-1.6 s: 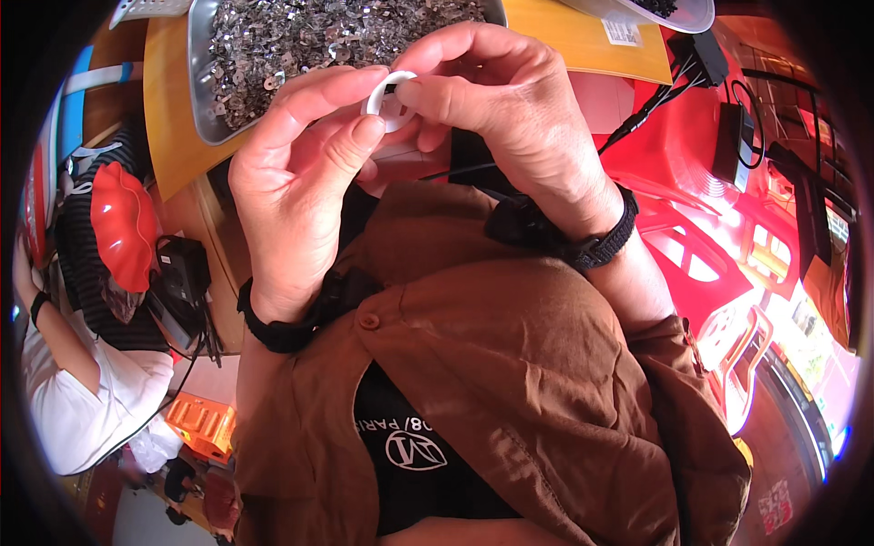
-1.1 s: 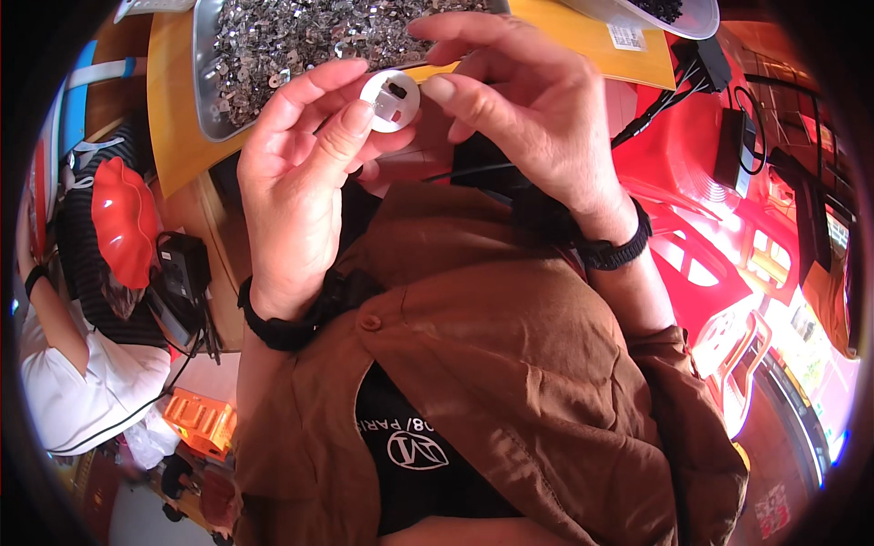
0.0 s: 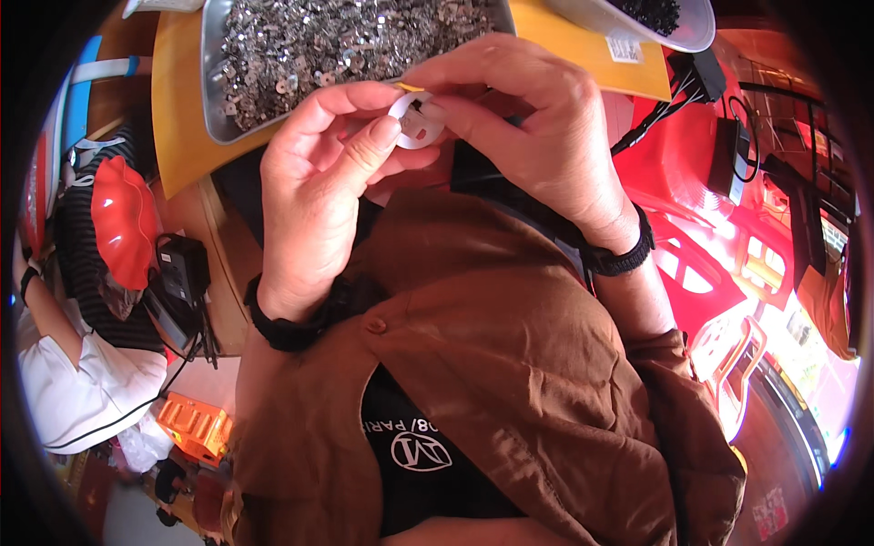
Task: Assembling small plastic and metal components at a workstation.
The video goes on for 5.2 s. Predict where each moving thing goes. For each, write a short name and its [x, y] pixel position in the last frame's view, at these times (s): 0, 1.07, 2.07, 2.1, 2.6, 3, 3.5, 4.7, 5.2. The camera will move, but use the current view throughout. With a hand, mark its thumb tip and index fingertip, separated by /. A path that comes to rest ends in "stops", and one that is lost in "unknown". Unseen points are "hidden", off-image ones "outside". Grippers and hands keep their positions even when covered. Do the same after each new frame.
white round plastic disc: hidden hidden hidden hidden [294, 223] [375, 254] [400, 188] [301, 141] [318, 123]
left hand: [384, 116]/[393, 97] [273, 128]/[279, 109] [263, 170]/[268, 145] [263, 169]/[268, 144] [329, 267]/[269, 160] [393, 263]/[353, 235] [384, 191]/[387, 143] [281, 158]/[300, 104] [282, 127]/[317, 85]

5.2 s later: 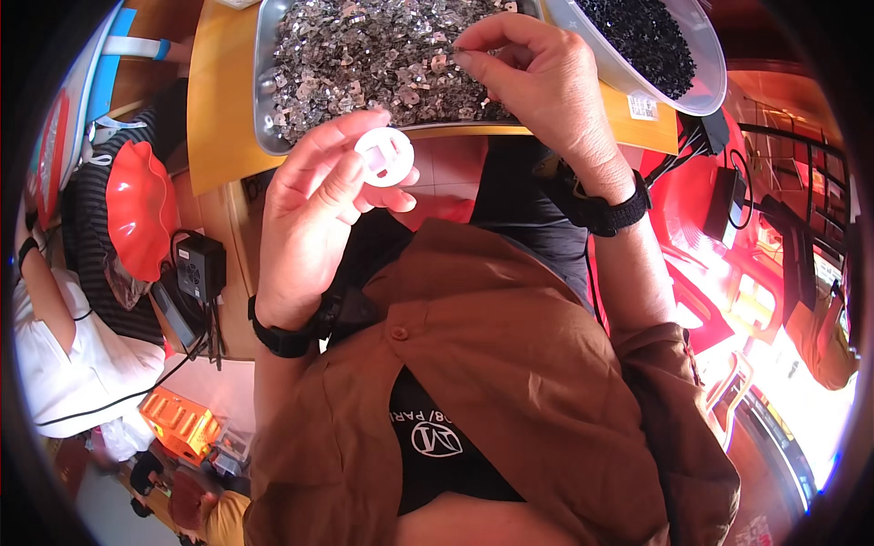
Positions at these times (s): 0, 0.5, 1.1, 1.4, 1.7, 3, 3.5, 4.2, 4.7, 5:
white round plastic disc: [384, 157] [402, 136] [417, 163] [417, 155] [421, 164] [435, 150] [435, 151] [440, 166] stops
small silver metal clip: hidden [436, 97] [434, 151] [431, 142] [412, 135] hidden hidden [444, 179] stops
left hand: [354, 156]/[383, 120] [379, 138]/[391, 94] [425, 164]/[429, 133] [422, 151]/[426, 132] [401, 140]/[414, 118] [435, 186]/[413, 110] [444, 186]/[407, 130] [440, 202]/[417, 135] stops
right hand: [466, 61]/[466, 51] [453, 99]/[447, 90] [454, 158]/[445, 150] [451, 153]/[445, 131] [445, 150]/[441, 134] [475, 160]/[472, 146] [470, 166]/[473, 154] [471, 179]/[474, 172] [474, 186]/[478, 179] [476, 188]/[475, 176]

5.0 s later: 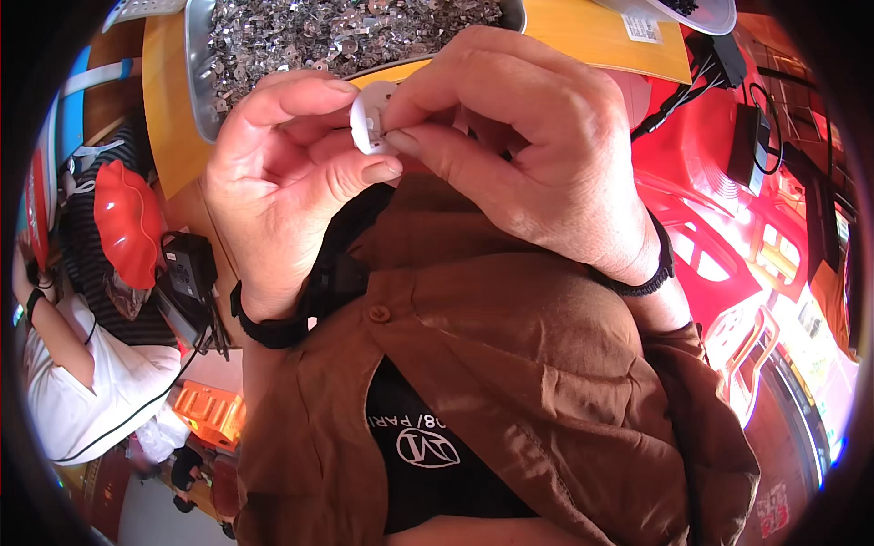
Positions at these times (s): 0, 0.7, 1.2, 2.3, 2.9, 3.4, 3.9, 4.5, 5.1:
white round plastic disc: [376, 119] [401, 153] [399, 138] [392, 128] [379, 125] [382, 125] [386, 126] [358, 86] [375, 98]
small silver metal clip: [378, 136] hidden hidden [390, 130] [376, 115] [377, 123] [378, 126] [355, 85] [366, 98]
left hand: [386, 163]/[337, 90] [386, 183]/[387, 103] [384, 169]/[385, 100] [357, 164]/[370, 90] [331, 152]/[343, 83] [347, 158]/[347, 80] [364, 166]/[348, 85] [341, 119]/[328, 63] [345, 141]/[338, 64]
right hand: [424, 133]/[412, 116] [445, 143]/[437, 130] [433, 151]/[425, 127] [404, 183]/[407, 81] [435, 151]/[391, 128] [434, 157]/[418, 117] [436, 151]/[422, 112] [406, 162]/[380, 87] [436, 134]/[396, 86]

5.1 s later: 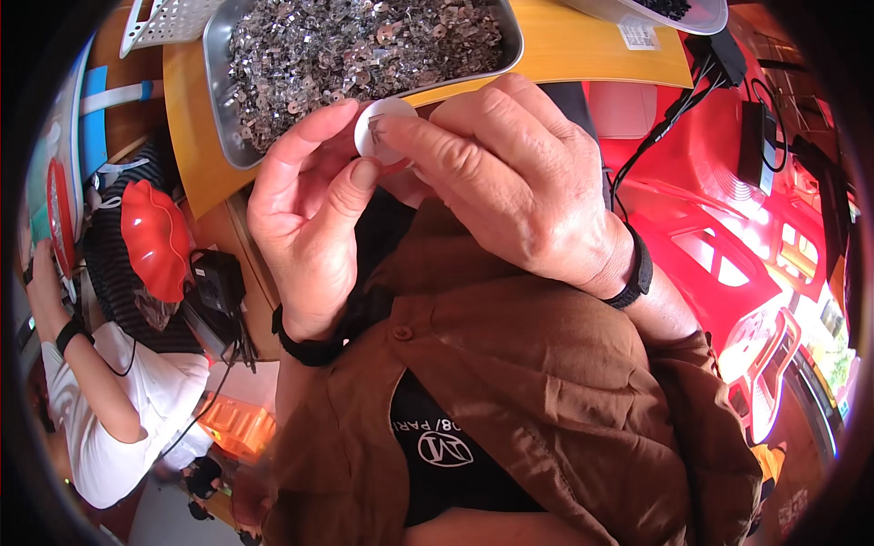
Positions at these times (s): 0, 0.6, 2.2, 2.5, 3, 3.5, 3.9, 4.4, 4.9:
white round plastic disc: [386, 131] [368, 117] [328, 116] [308, 124] [309, 128] [347, 117] [405, 113] [440, 150] [424, 148]
small silver metal clip: [378, 131] [362, 116] [330, 115] [308, 124] [309, 128] [347, 117] [402, 118] hidden hidden
small black plastic piece: hidden hidden hidden hidden hidden outside [467, 90] [434, 130] [415, 128]
left hand: [362, 172]/[350, 101] [352, 146]/[336, 99] [303, 146]/[297, 104] [274, 144]/[281, 100] [279, 150]/[282, 112] [310, 134]/[321, 74] [362, 126]/[378, 89] [406, 131]/[426, 110] [402, 140]/[410, 113]
right hand: [445, 160]/[403, 120] [419, 183]/[379, 117] [542, 64]/[527, 14] outside outside outside [487, 91]/[473, 71] [455, 127]/[451, 111] [443, 141]/[434, 125]

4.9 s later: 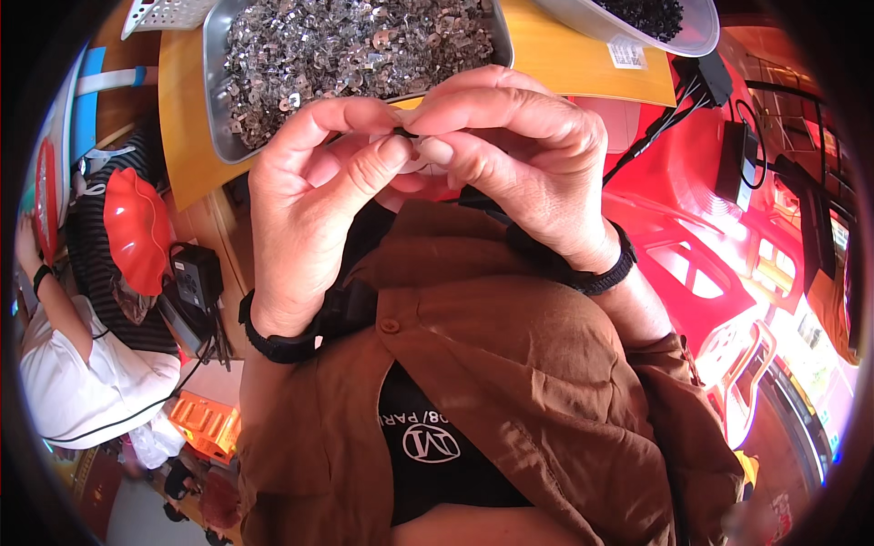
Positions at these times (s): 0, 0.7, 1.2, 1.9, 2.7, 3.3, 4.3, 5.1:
white round plastic disc: [411, 154] [416, 159] [405, 161] [398, 139] [405, 146] [411, 150] [420, 143] [387, 156]
small black plastic piece: [404, 134] [414, 131] [404, 139] [445, 121] [407, 130] [407, 136] [427, 128] [443, 132]
left hand: [391, 145]/[400, 120] [400, 143]/[397, 126] [390, 146]/[384, 131] [382, 151]/[373, 89] [394, 166]/[379, 112] [394, 170]/[385, 120] [398, 157]/[398, 109] [376, 151]/[384, 123]
right hand: [430, 148]/[422, 133] [443, 145]/[454, 112] [433, 143]/[426, 124] [461, 109]/[446, 120] [437, 129]/[436, 120] [440, 131]/[429, 121] [450, 127]/[444, 113] [462, 129]/[458, 115]

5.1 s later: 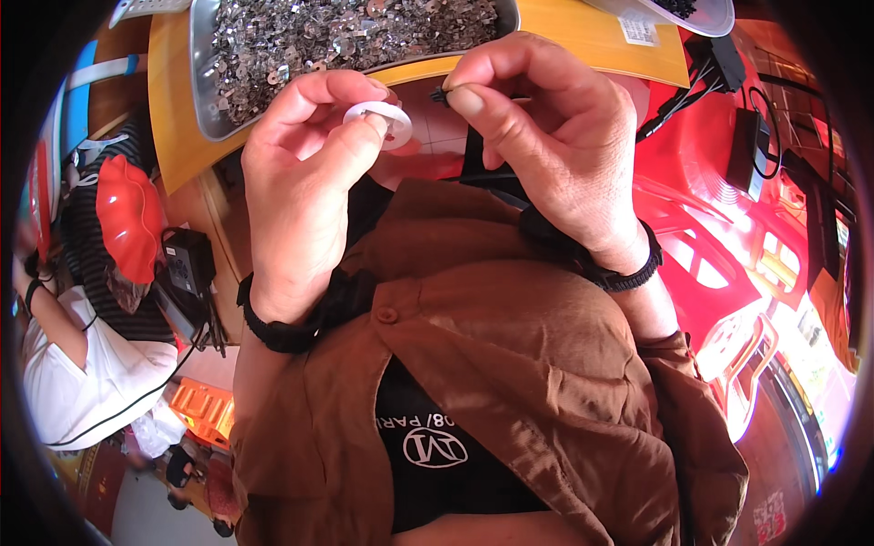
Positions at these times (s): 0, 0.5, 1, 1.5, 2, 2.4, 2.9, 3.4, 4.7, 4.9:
white round plastic disc: [378, 124] [390, 103] [411, 104] [419, 107] [423, 113] [425, 112] [432, 116] [431, 117] [392, 116] [398, 141]
small silver metal clip: hidden [391, 98] hidden hidden hidden hidden hidden hidden [399, 114] hidden
small black plastic piece: [440, 97] [423, 101] [412, 88] [420, 91] [424, 94] [429, 95] [432, 99] [435, 100] [448, 91] [435, 95]
left hand: [366, 119]/[375, 89] [382, 110]/[377, 63] [384, 128]/[377, 76] [391, 129]/[386, 79] [392, 131]/[389, 84] [407, 128]/[397, 85] [406, 130]/[404, 89] [413, 128]/[403, 87] [377, 83]/[409, 74] [409, 100]/[422, 99]
right hand: [461, 94]/[457, 78] [442, 103]/[443, 89] [444, 92]/[434, 75] [453, 90]/[446, 74] [456, 92]/[447, 77] [457, 94]/[454, 82] [456, 93]/[452, 82] [452, 92]/[444, 94] [469, 78]/[452, 86] [455, 85]/[447, 88]

